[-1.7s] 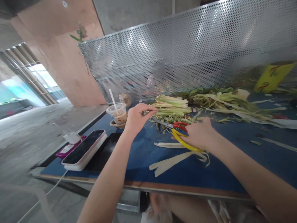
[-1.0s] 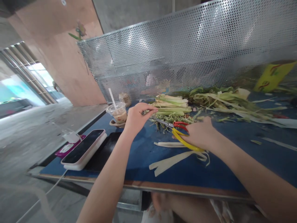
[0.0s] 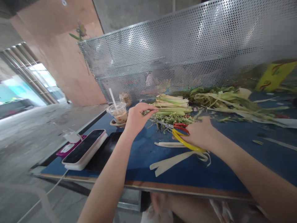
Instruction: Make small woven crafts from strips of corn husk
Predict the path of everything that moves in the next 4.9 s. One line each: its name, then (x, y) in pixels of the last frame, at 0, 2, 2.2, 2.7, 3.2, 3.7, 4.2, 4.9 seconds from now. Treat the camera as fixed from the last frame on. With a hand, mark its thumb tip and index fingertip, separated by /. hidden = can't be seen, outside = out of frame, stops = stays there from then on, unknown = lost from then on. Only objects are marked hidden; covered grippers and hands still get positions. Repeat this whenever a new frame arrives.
red and yellow scissors: (179, 132) (206, 116) (206, 128) (205, 135) stops
narrow pale corn husk strip: (172, 145) (172, 145) (172, 145) (172, 145) (168, 145) (166, 145) (164, 146) (200, 111)
short piece of twine: (152, 117) hidden (149, 136) stops
left hand: (156, 111)/(159, 110) (164, 126)/(165, 112) (158, 125)/(158, 114) (163, 165)/(157, 151) (150, 143)/(156, 141) (153, 147)/(158, 143) (154, 145)/(159, 149) (162, 169)/(163, 160)
right hand: (175, 134)/(193, 141) (200, 117)/(210, 123) (206, 131)/(217, 134) (199, 126)/(203, 127) (176, 143)/(175, 144) (174, 142)/(173, 144) (170, 145)/(168, 148) (198, 103)/(192, 106)

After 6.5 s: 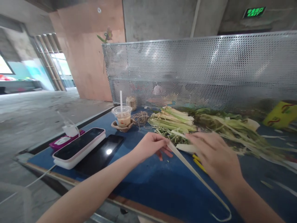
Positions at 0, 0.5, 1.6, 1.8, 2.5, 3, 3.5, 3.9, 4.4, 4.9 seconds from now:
wide pale corn husk strips: (187, 162) (173, 144) (177, 142) (176, 141) (174, 146) (176, 147) (177, 146) (181, 147) (177, 145) (180, 149)
narrow pale corn husk strip: (187, 148) (178, 161) (212, 141) (198, 135) (177, 148) (178, 149) (179, 148) (187, 134) (179, 146) (181, 150)
left hand: (170, 141)/(172, 147) (168, 140)/(172, 147) (163, 134)/(164, 138) (164, 133)/(166, 136) (170, 141)/(174, 145) (171, 144)/(173, 146) (174, 143)/(177, 146) (168, 139)/(172, 141) (172, 140)/(177, 142) (177, 144)/(179, 146)
right hand: (200, 144)/(188, 135) (188, 152)/(177, 146) (204, 138)/(194, 136) (193, 135)/(193, 145) (179, 145)/(175, 145) (180, 146)/(179, 149) (180, 146)/(181, 148) (192, 140)/(193, 143) (179, 148)/(182, 153) (177, 148)/(184, 156)

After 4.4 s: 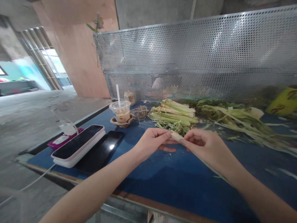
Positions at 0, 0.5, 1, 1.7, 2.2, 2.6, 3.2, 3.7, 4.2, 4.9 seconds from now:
wide pale corn husk strips: (179, 138) (182, 142) (173, 133) (179, 119) (171, 116) (176, 108) (171, 108) (185, 111) (182, 112) (183, 120)
narrow pale corn husk strip: (181, 139) (184, 143) (173, 133) (179, 119) (171, 116) hidden hidden hidden hidden hidden
short piece of twine: hidden hidden (150, 142) (150, 142) (150, 142) (150, 141) (150, 140) (150, 139) (147, 129) hidden
left hand: (174, 133)/(179, 135) (179, 137)/(181, 139) (159, 116)/(162, 118) (167, 96)/(170, 98) (152, 92)/(157, 99) (192, 133)/(196, 130) (188, 130)/(187, 138) (149, 135)/(143, 137) (147, 119)/(144, 121) (178, 131)/(182, 132)
right hand: (181, 141)/(185, 145) (179, 141)/(187, 148) (189, 148)/(193, 149) (189, 139)/(181, 140) (187, 135)/(191, 145) (186, 133)/(190, 144) (186, 134)/(188, 141) (190, 127)/(195, 135) (189, 129)/(193, 137) (192, 131)/(196, 137)

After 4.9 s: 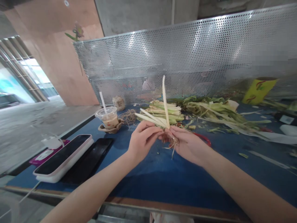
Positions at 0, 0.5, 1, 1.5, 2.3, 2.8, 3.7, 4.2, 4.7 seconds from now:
wide pale corn husk strips: (161, 121) (165, 120) (171, 116) (174, 116) (209, 100) (202, 103) (161, 127) (167, 125) (153, 138)
left hand: (158, 132)/(162, 132) (162, 135)/(167, 132) (171, 139)/(162, 121) (166, 131)/(155, 121) (203, 108)/(201, 105) (206, 123)/(202, 116) (173, 128)/(167, 117) (164, 131)/(167, 139) (162, 122)/(166, 130)
right hand: (169, 130)/(173, 135) (172, 129)/(178, 135) (175, 125)/(181, 132) (179, 122)/(189, 130) (215, 99)/(215, 111) (211, 103)/(206, 113) (177, 116)/(180, 121) (173, 129)/(173, 135) (185, 109)/(174, 104)

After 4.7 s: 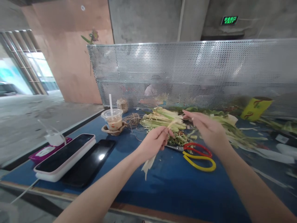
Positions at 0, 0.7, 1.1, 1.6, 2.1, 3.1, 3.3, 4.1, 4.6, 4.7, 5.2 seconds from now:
wide pale corn husk strips: (160, 144) (169, 156) (164, 162) (166, 159) (166, 147) (168, 155) (171, 146) (174, 136) (176, 137) (176, 138) (177, 136)
left hand: (170, 129)/(173, 138) (177, 131)/(176, 141) (174, 132)/(172, 142) (170, 133)/(168, 134) (167, 128)/(165, 131) (174, 131)/(172, 136) (173, 134)/(173, 137) (173, 140)/(177, 138) (176, 134)/(175, 137) (175, 134)/(175, 139) (174, 135)/(177, 136)
right hand: (193, 120)/(183, 113) (175, 129)/(175, 124) (171, 135)/(172, 129) (172, 132)/(174, 133) (170, 133)/(170, 132) (178, 135)/(179, 135) (179, 132)/(183, 129) (178, 137)/(174, 129) (181, 136)/(175, 132) (180, 137)/(174, 134) (179, 136)/(178, 132)

